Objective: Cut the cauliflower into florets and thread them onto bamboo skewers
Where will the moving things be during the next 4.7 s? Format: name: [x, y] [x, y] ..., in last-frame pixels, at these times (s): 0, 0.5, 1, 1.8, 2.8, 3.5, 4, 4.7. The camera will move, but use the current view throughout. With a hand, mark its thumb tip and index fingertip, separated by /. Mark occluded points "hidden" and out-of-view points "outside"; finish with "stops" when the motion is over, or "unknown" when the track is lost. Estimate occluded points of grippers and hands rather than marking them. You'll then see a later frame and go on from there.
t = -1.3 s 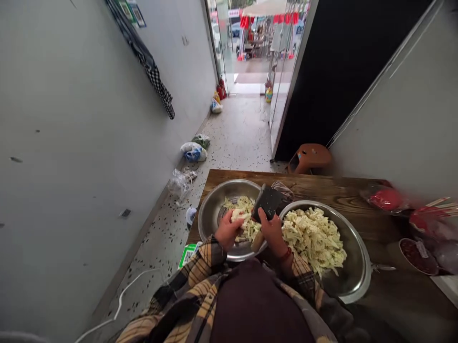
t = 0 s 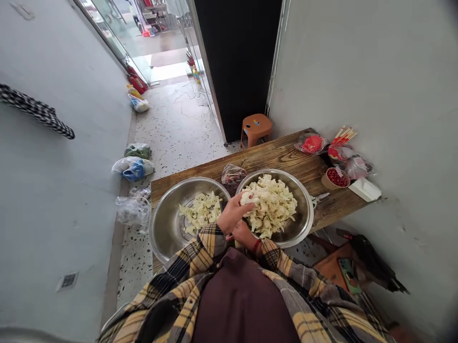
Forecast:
cleaver with wooden handle: [222, 207] [243, 199] [241, 206] [250, 207] [248, 210] [241, 208] [246, 201] [271, 194]
large cauliflower floret: [248, 199] [213, 209] [216, 212] [220, 210] [225, 207] [227, 210] [229, 210] [242, 207]
left hand: [257, 204]/[255, 196] [210, 208]/[212, 199] [213, 209]/[215, 203] [222, 214]/[219, 202] [226, 214]/[222, 196] [229, 216]/[227, 199] [235, 214]/[231, 200] [245, 209]/[241, 203]
right hand: [225, 221]/[225, 224] [237, 205]/[233, 204] [235, 215]/[233, 217] [243, 217]/[247, 225] [244, 220]/[240, 221] [240, 217]/[239, 219] [242, 211]/[241, 210] [265, 202]/[265, 202]

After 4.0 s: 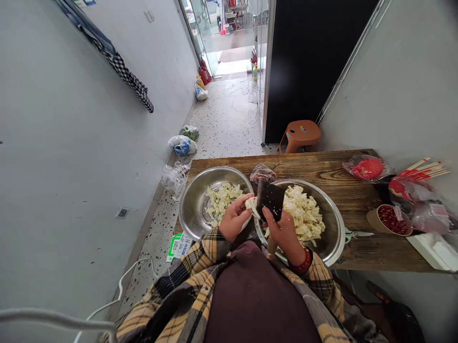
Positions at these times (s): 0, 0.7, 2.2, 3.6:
cleaver with wooden handle: [270, 203] [299, 205] [244, 215] [225, 207]
large cauliflower floret: [252, 205] [265, 207] hidden hidden
left hand: [256, 210]/[256, 197] [267, 210]/[264, 203] [202, 198]/[203, 200] [208, 203]/[208, 202]
right hand: [264, 210]/[263, 209] [290, 210]/[289, 211] [240, 217]/[244, 219] [216, 214]/[221, 224]

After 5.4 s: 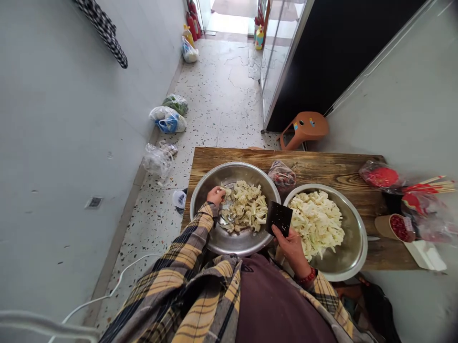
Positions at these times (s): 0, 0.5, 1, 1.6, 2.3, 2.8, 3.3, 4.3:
cleaver with wooden handle: [279, 221] [265, 228] [271, 249] [279, 254] [261, 220] [284, 224] [308, 227] [285, 230]
small cauliflower piece: hidden [248, 219] [257, 232] [269, 250] [284, 198] hidden hidden hidden
left hand: [227, 190]/[226, 189] [256, 224]/[254, 225] unknown
right hand: [273, 227]/[273, 230] [266, 234]/[257, 222] [271, 254]/[261, 242] [276, 256]/[267, 247] [259, 232]/[260, 239] unknown

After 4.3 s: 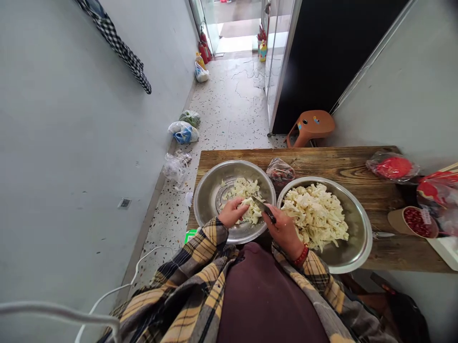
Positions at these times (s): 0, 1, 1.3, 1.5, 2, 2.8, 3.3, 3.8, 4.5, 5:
cleaver with wooden handle: [266, 211] [249, 223] [244, 204] [252, 199] [252, 216] [305, 231] [301, 230] [298, 229] [278, 215] [248, 231]
small cauliflower piece: [247, 203] [238, 210] [236, 212] [234, 214] [236, 211] [281, 223] hidden hidden hidden hidden
small cauliflower piece: hidden hidden hidden hidden hidden hidden hidden hidden [229, 205] [238, 224]
right hand: [264, 215]/[259, 208] [245, 226]/[237, 217] [241, 211]/[243, 219] [247, 203]/[250, 212] [249, 221]/[248, 225] [301, 231]/[292, 227] unknown

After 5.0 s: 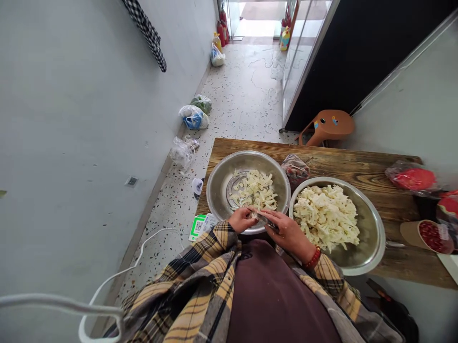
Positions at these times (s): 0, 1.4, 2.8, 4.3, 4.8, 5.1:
cleaver with wooden handle: [266, 221] [287, 208] [278, 218] [289, 205] [274, 201] [266, 209]
small cauliflower piece: hidden hidden hidden hidden [253, 200] [259, 208]
left hand: [261, 223]/[259, 219] [250, 195]/[247, 198] [274, 213]/[271, 220] [248, 203]/[251, 201] [255, 200]/[254, 202] [261, 211]/[260, 215]
right hand: [267, 226]/[258, 213] [279, 213]/[280, 228] [275, 218]/[270, 212] [282, 208]/[285, 222] [271, 207]/[269, 211] [266, 214]/[258, 204]

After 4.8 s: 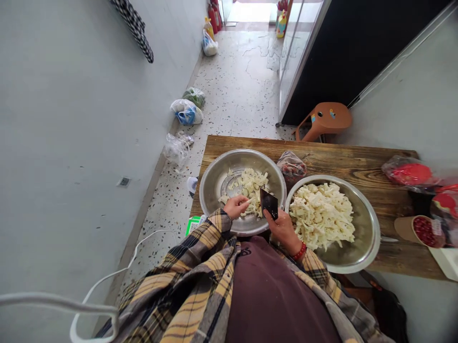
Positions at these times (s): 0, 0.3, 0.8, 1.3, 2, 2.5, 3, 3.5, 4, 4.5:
cleaver with wooden handle: [269, 205] [261, 213] [260, 221] [271, 196] [265, 203] [257, 216] [260, 219] [270, 195] [272, 197] [274, 200]
small cauliflower piece: [248, 202] [254, 211] [254, 215] [258, 210] hidden hidden hidden hidden hidden hidden
small cauliflower piece: hidden hidden hidden hidden [242, 200] [246, 216] [247, 216] [253, 203] hidden hidden
left hand: [250, 203]/[249, 205] [256, 215]/[255, 219] [256, 217]/[255, 223] [255, 209]/[254, 212] [244, 204]/[246, 202] [246, 222]/[251, 219] [256, 222]/[254, 223] [265, 206]/[262, 206] [316, 221]/[318, 203] unknown
right hand: [266, 211]/[263, 214] [260, 219]/[252, 209] [258, 221]/[252, 214] [263, 201]/[263, 210] [263, 209]/[259, 207] [258, 222]/[252, 217] [260, 223]/[252, 216] [264, 199]/[263, 207] unknown

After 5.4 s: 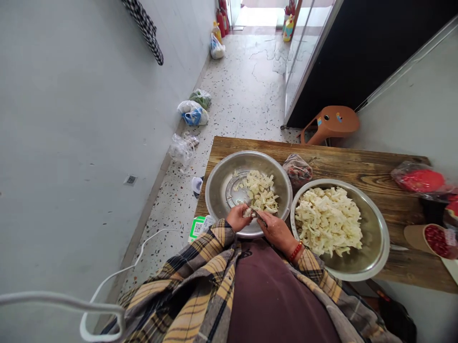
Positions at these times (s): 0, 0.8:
cleaver with wooden handle: [259, 216] [279, 205]
left hand: [252, 218]/[252, 215] [239, 189]/[237, 190]
right hand: [258, 221]/[252, 214] [276, 206]/[280, 221]

